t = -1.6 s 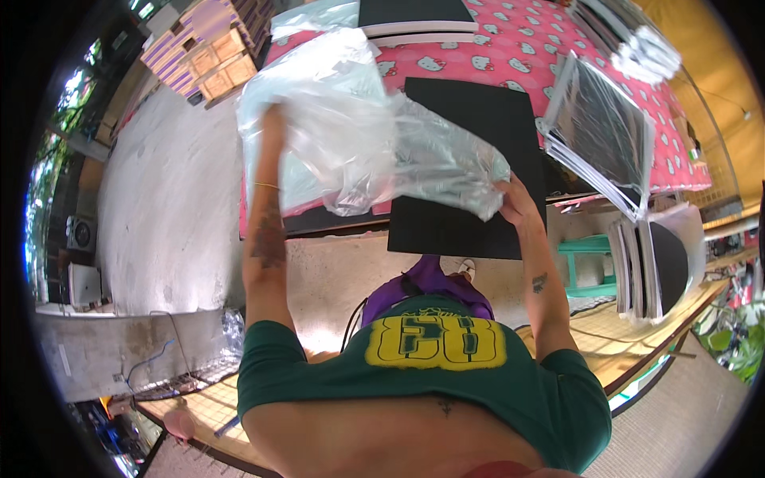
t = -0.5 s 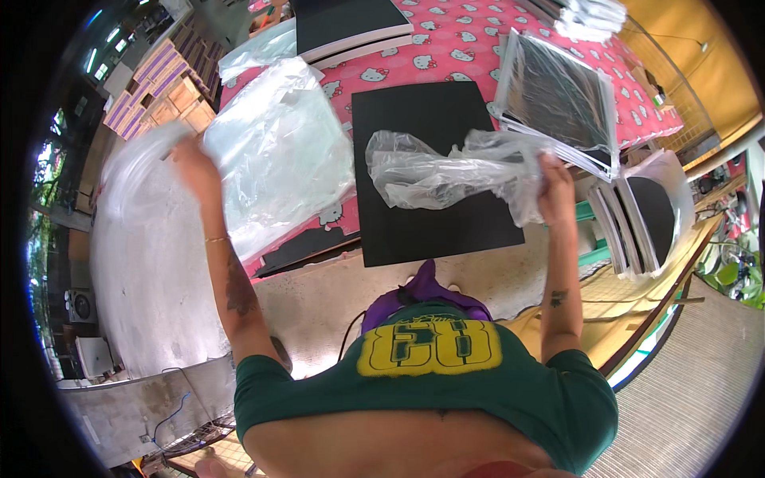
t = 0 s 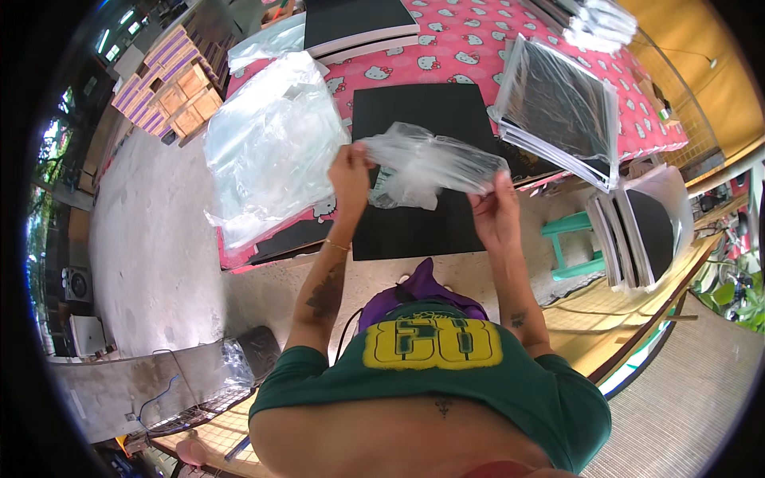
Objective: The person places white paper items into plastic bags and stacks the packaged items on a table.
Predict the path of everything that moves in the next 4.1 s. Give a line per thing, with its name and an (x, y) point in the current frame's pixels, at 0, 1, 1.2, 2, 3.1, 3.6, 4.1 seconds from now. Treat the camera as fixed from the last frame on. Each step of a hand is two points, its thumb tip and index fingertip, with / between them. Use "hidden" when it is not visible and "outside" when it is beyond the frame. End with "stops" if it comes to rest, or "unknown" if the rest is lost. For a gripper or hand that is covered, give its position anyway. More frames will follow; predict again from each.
clear plastic bag: (428, 165) (435, 194) (480, 207) (430, 227) (449, 242) (417, 24) (516, 68)
black-and-white paper board: (427, 165) (427, 165) (427, 165) (427, 165) (446, 197) (420, 56) (515, 68)
left hand: (363, 145)/(367, 155) (322, 189)/(329, 164) (363, 247)/(365, 223) (322, 194)/(332, 182) (282, 212)/(284, 201) (314, 103)/(316, 98) (443, 85)/(442, 87)
right hand: (497, 173)/(493, 171) (533, 212)/(537, 209) (591, 159)/(569, 160) (533, 234)/(523, 242) (600, 217)/(580, 194) (529, 91)/(521, 89) (579, 136)/(577, 136)

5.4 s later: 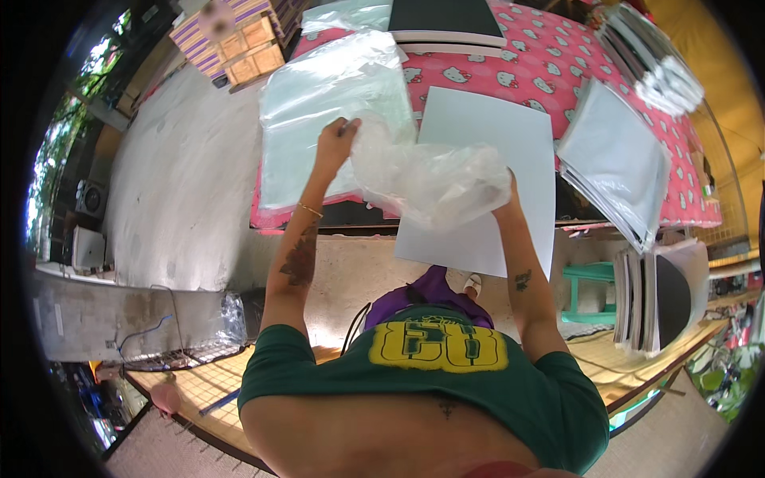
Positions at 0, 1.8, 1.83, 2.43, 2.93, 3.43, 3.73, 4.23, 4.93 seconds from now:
clear plastic bag: (428, 179) (553, 184) (561, 185) (522, 203) (542, 212) (512, 254) (489, 246) (529, 251) (475, 282)
black-and-white paper board: (480, 177) (480, 177) (480, 177) (480, 177) (480, 177) (480, 177) (480, 177) (480, 177) (490, 194)
left hand: (357, 122)/(350, 135) (360, 119)/(349, 100) (390, 127)/(385, 110) (398, 153)/(405, 147) (458, 165)/(468, 161) (414, 213)/(416, 211) (367, 161)/(387, 168) (372, 207)/(388, 207) (394, 264)/(390, 238)
right hand: (489, 165)/(480, 155) (586, 203)/(575, 196) (575, 201)/(564, 194) (603, 237)/(595, 196) (579, 240)/(582, 214) (586, 254)/(573, 242) (560, 296)/(548, 285) (586, 261)/(564, 260) (538, 297)/(551, 274)

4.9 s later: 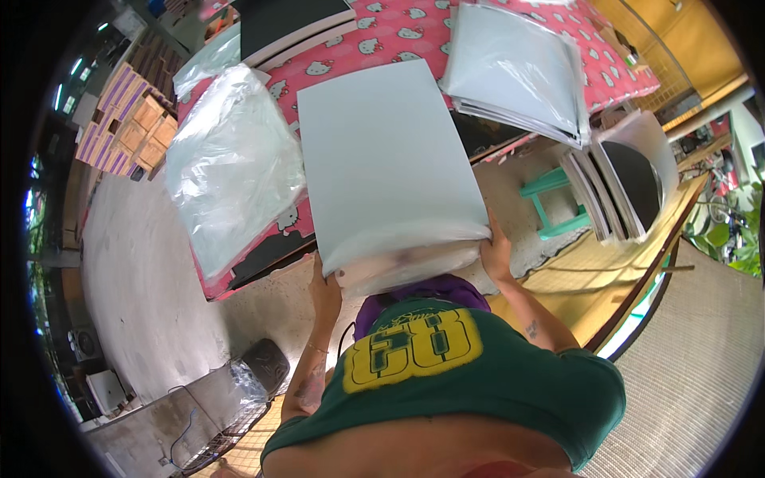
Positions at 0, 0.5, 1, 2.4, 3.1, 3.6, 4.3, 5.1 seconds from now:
clear plastic bag: (409, 257) (311, 144) (365, 27) (507, 60) stops
black-and-white paper board: (388, 165) (334, 130) (368, 39) (504, 67) stops
clear plastic bag: hidden hidden hidden (232, 167) (310, 193) (351, 179) (387, 184) (396, 103)
left hand: (331, 274)/(318, 252) (180, 184)/(180, 153) (294, 143)/(298, 142) (216, 204)/(192, 195) (279, 134)/(283, 112) (384, 212)/(376, 195) (290, 170)/(295, 167) (272, 134)/(278, 119)
right hand: (486, 239)/(490, 211) (606, 101)/(581, 59) (463, 108)/(456, 110) (363, 143)/(362, 128) (321, 176)/(321, 165) (401, 195)/(414, 188) (460, 155)/(447, 148) (514, 106)/(518, 92)

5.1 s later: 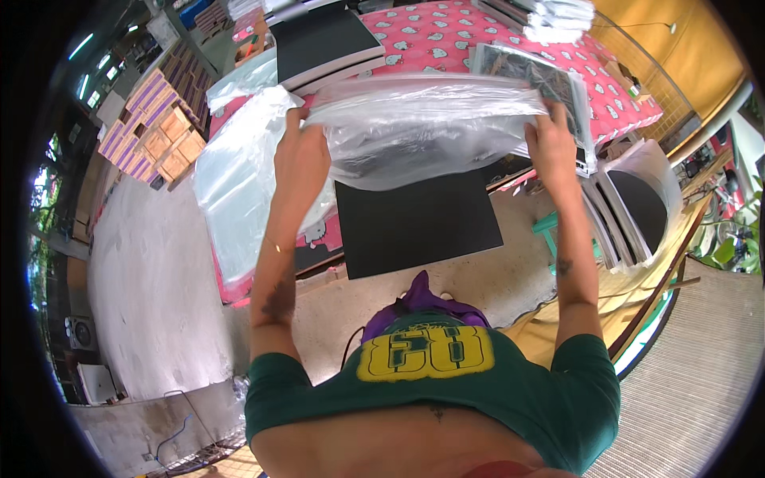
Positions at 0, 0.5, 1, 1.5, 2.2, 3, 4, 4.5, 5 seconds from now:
clear plastic bag: (424, 129) (433, 122) (457, 221) (396, 257) (425, 262) (388, 41) (539, 88) (527, 98) (527, 98)
black-and-white paper board: (412, 197) (412, 197) (412, 197) (412, 197) (408, 179) (390, 50) (539, 88) (527, 98) (527, 98)
clear plastic bag: hidden hidden hidden hidden hidden hidden hidden (260, 175) (356, 175)
left hand: (317, 143)/(324, 131) (334, 184)/(317, 145) (363, 257)/(361, 242) (289, 230)/(305, 222) (345, 288)/(332, 258) (312, 141)/(315, 140) (470, 117)/(472, 121) (281, 208)/(274, 206) (311, 188)/(307, 197)
right hand: (526, 131)/(530, 120) (512, 156)/(527, 136) (545, 187)/(527, 180) (511, 278)/(500, 278) (509, 254)/(508, 230) (483, 110)/(478, 113) (579, 146)/(585, 140) (512, 144)/(515, 132) (379, 164)/(378, 160)

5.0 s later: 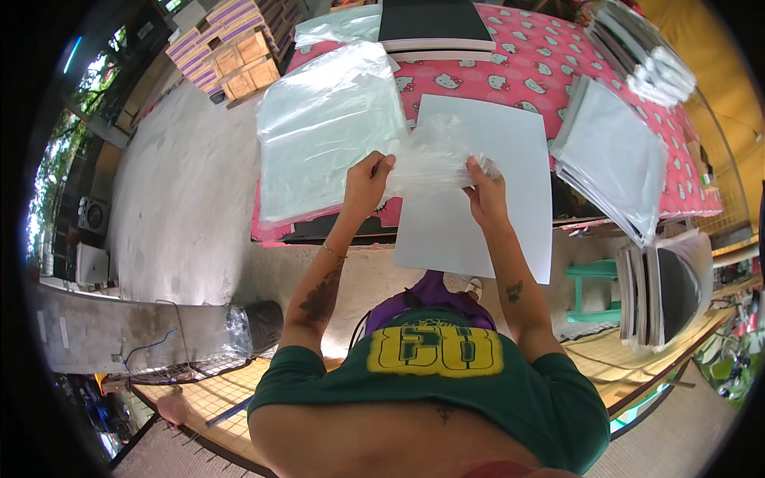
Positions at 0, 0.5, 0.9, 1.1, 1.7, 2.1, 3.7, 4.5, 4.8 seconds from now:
clear plastic bag: (436, 161) (461, 193) (479, 182) (492, 208) (492, 181) (449, 228) (498, 143) (485, 55) (501, 48)
black-and-white paper board: (478, 185) (478, 185) (478, 185) (478, 185) (478, 185) (478, 185) (491, 142) (481, 66) (496, 54)
left hand: (392, 160)/(385, 168) (436, 160)/(434, 162) (389, 162)/(383, 149) (499, 185)/(514, 145) (396, 153)/(389, 147) (391, 180)/(390, 197) (295, 101)/(312, 78) (389, 106)/(390, 119) (416, 141)/(410, 141)
right hand: (469, 162)/(467, 157) (506, 197)/(510, 175) (567, 209)/(562, 184) (534, 231)/(527, 227) (581, 227)/(584, 223) (566, 257)/(558, 250) (666, 206)/(655, 166) (585, 139)/(574, 141) (560, 178)/(564, 179)

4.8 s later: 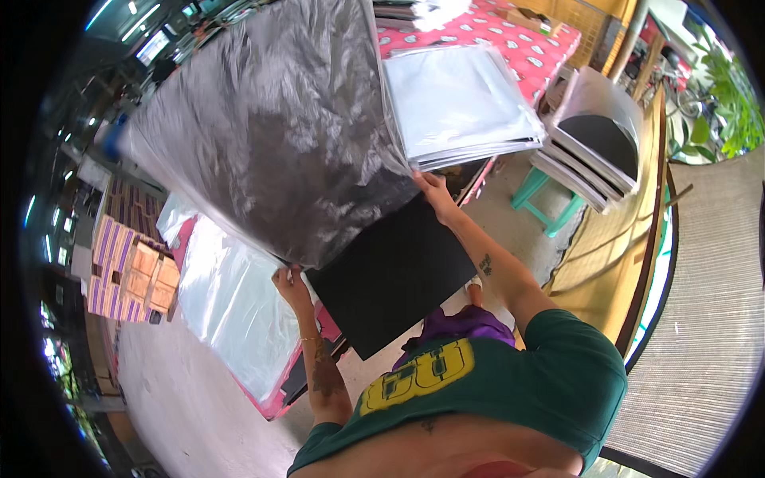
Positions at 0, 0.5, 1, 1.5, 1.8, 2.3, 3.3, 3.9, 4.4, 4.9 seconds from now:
clear plastic bag: (281, 131) (442, 68) (459, 92) (455, 92) (441, 98) stops
black-and-white paper board: (285, 137) (441, 69) (458, 93) (455, 92) (441, 98) stops
clear plastic bag: hidden hidden hidden hidden hidden (236, 316) (336, 284) (363, 272) (362, 301) (370, 254)
left hand: (294, 263)/(291, 266) (380, 135)/(377, 131) (394, 151)/(389, 146) (392, 154)/(387, 150) (302, 245)/(297, 239) (250, 323)/(251, 324) (225, 363)/(228, 365) (318, 269)/(325, 271) (268, 317)/(224, 293) (277, 306)/(273, 291)
right hand: (417, 177)/(422, 171) (513, 101)/(514, 104) (517, 139)/(525, 122) (505, 138)/(512, 128) (507, 135)/(516, 127) (327, 283)/(326, 287) (458, 156)/(442, 161) (373, 244)/(371, 244) (430, 269)/(409, 264) (467, 199)/(450, 180)

